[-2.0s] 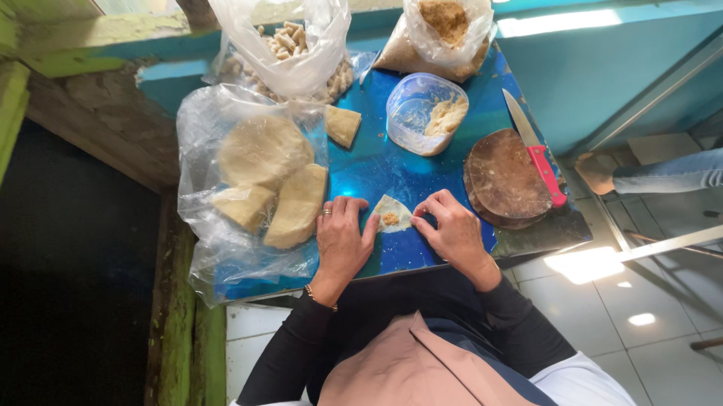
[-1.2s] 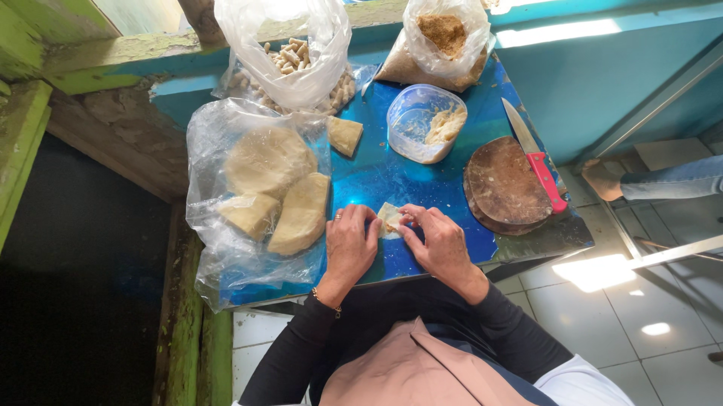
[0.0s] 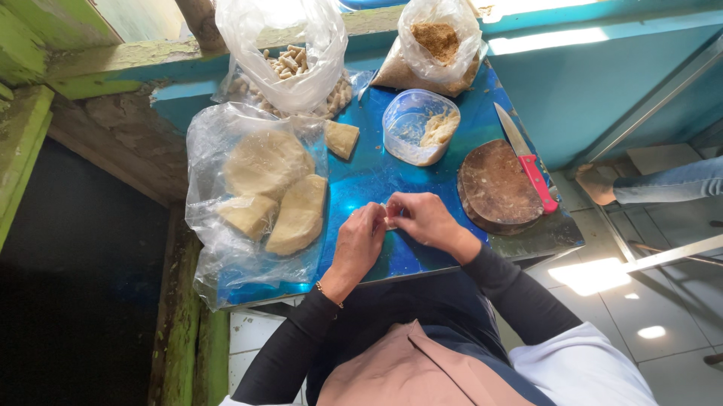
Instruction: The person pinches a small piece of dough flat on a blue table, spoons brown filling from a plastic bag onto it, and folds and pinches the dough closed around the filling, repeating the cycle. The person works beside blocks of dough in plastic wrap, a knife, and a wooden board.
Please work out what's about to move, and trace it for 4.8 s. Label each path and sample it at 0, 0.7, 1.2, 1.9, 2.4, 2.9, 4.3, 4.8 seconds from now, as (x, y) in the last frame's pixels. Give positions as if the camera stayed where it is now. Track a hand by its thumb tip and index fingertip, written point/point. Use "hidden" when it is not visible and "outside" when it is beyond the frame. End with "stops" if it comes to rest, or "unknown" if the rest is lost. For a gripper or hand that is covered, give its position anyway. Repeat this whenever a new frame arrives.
thin triangular dough wrapper: hidden hidden hidden hidden hidden hidden (331, 137) (337, 100)
left hand: (384, 222)/(381, 217) (383, 225)/(383, 223) (376, 217)/(375, 213) (380, 223)/(378, 214) (380, 218)/(374, 211) (371, 210)/(372, 202) (363, 201)/(362, 204) (362, 200)/(360, 203)
right hand: (389, 223)/(392, 213) (388, 219)/(391, 214) (386, 220)/(389, 215) (387, 217)/(388, 212) (387, 211)/(389, 207) (387, 210)/(389, 205) (335, 150)/(340, 134) (346, 94)/(351, 93)

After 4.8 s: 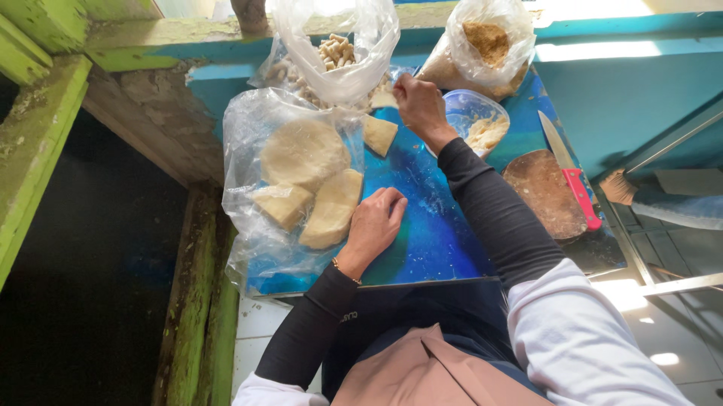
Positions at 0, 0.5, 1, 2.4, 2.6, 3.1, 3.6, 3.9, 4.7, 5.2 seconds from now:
thin triangular dough wrapper: (384, 95) (425, 210) (429, 218) stops
left hand: (404, 200)/(400, 203) (421, 209)/(422, 199) (423, 234)/(426, 231) (403, 225)/(408, 217) (403, 225)/(407, 218) (400, 224)/(405, 218) (401, 223)/(404, 220) (401, 224)/(404, 221) (399, 220)/(406, 208) (398, 217)/(406, 201)
right hand: (393, 89)/(397, 88) (438, 198)/(435, 193) (464, 219)/(451, 212) (487, 154)/(483, 142) (488, 148)/(489, 142) (474, 172)/(471, 159) (448, 212)/(425, 198) (450, 222)/(424, 216) (494, 61)/(501, 52) (520, 37)/(517, 42)

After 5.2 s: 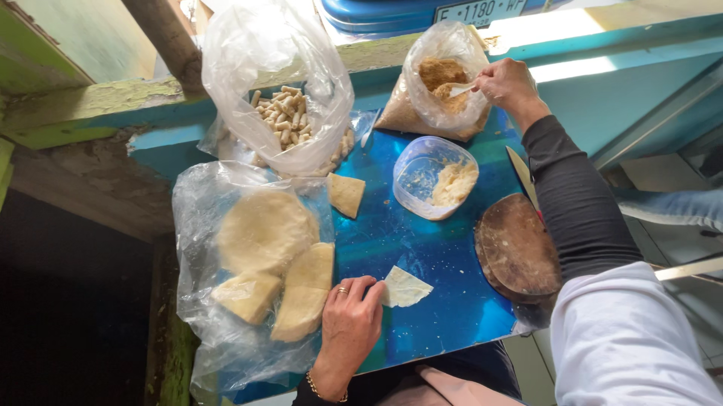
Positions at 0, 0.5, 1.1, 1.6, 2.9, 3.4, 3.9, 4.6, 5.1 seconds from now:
small plastic spoon: (459, 89) (470, 85) (469, 89) (420, 275) (422, 281) (468, 93) hidden hidden hidden
left hand: (375, 301)/(381, 285) (378, 303)/(382, 289) (377, 301)/(382, 288) (381, 304)/(386, 288) (390, 314)/(396, 300) (375, 313)/(379, 300) (377, 308)/(368, 310) (385, 304)/(379, 304) (385, 314)/(378, 291)
right hand: (478, 78)/(475, 82) (492, 77)/(494, 81) (497, 87)/(492, 92) (447, 267)/(444, 264) (450, 281)/(447, 277) (489, 91)/(487, 94) (449, 185)/(448, 185) (424, 298)/(427, 291) (426, 307)/(416, 297)

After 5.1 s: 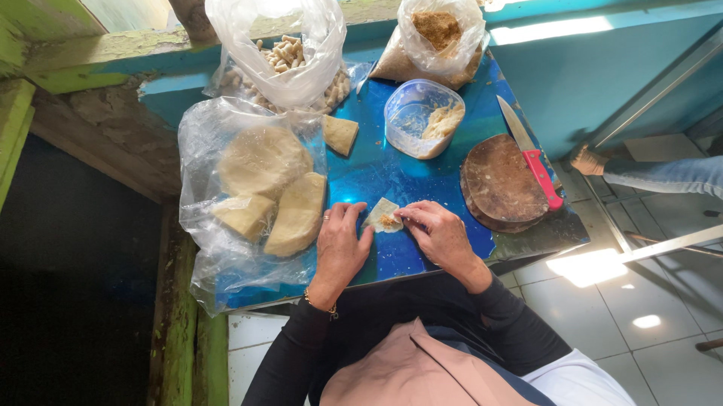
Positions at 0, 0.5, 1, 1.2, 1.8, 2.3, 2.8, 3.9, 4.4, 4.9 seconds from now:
thin triangular dough wrapper: (385, 217) (386, 216) (387, 212) (386, 209) (387, 210) (383, 207) (385, 207) (383, 201) (379, 191) hidden
left hand: (369, 226)/(363, 205) (373, 221)/(369, 213) (386, 231)/(386, 225) (384, 224)/(382, 221) (384, 212)/(373, 205) (382, 217)/(380, 216) (380, 217)/(376, 213) (374, 201)/(374, 201) (374, 189)/(371, 191) (363, 189)/(364, 196)
right hand: (407, 222)/(399, 213) (403, 225)/(394, 217) (396, 234)/(394, 220) (392, 226)/(396, 219) (398, 220)/(394, 216) (387, 211)/(390, 207) (384, 211)/(388, 205) (389, 202)/(386, 196) (377, 208)/(373, 182) (329, 11)/outside

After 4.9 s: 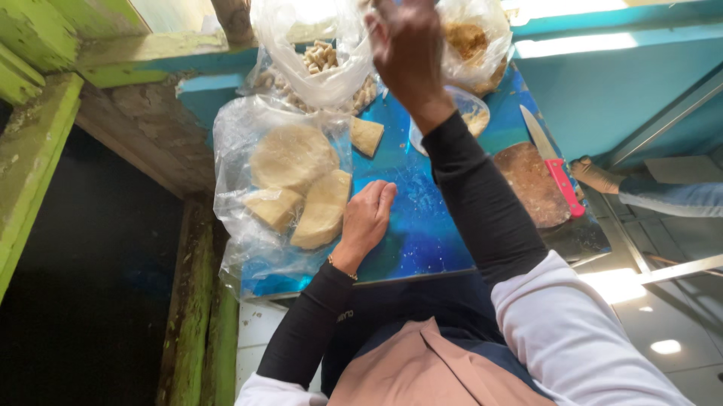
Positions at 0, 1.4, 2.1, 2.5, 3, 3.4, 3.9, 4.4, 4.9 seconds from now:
thin triangular dough wrapper: hidden (412, 178) (416, 211) (411, 215) (418, 222) (410, 222) stops
left hand: (391, 186)/(391, 194) (403, 194)/(392, 163) (410, 225)/(415, 215) (400, 225)/(401, 217) (415, 216)/(415, 214) (408, 215)/(411, 215) (412, 217)/(409, 211) (416, 222)/(413, 217) (406, 215)/(411, 212)
right hand: (373, 16)/outside (416, 160)/(415, 164) (442, 222)/(427, 214) (416, 234)/(417, 225) (428, 209)/(422, 211) (423, 217)/(424, 208) (420, 216)/(421, 209) (426, 218)/(425, 213) (432, 211)/(433, 202)

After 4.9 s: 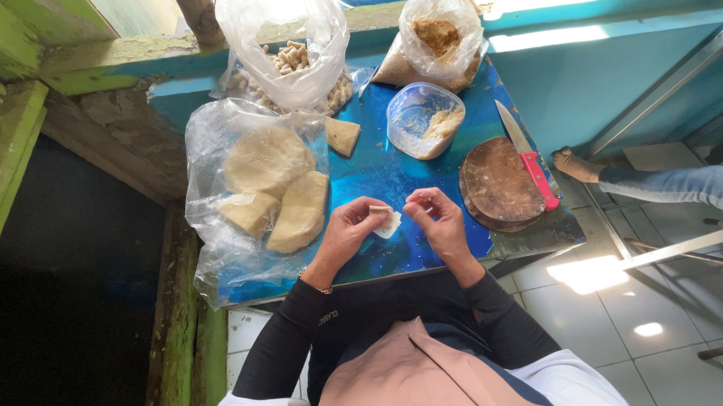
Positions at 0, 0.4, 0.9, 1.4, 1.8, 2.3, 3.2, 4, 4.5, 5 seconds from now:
thin triangular dough wrapper: (386, 221) (395, 185) (396, 217) stops
left hand: (381, 215)/(387, 211) (383, 199)/(386, 191) (377, 239)/(385, 233) (375, 234)/(376, 230) (375, 235)/(375, 229) (377, 234)/(377, 228) (371, 233)/(372, 227) stops
right hand: (407, 209)/(408, 201) (414, 184)/(412, 180) (421, 215)/(409, 201) (453, 132)/(448, 112) (515, 148)/(496, 132) (461, 151)/(449, 125) (406, 210)/(381, 206) (410, 198)/(392, 195) (413, 184)/(398, 180) (384, 203)/(381, 188)

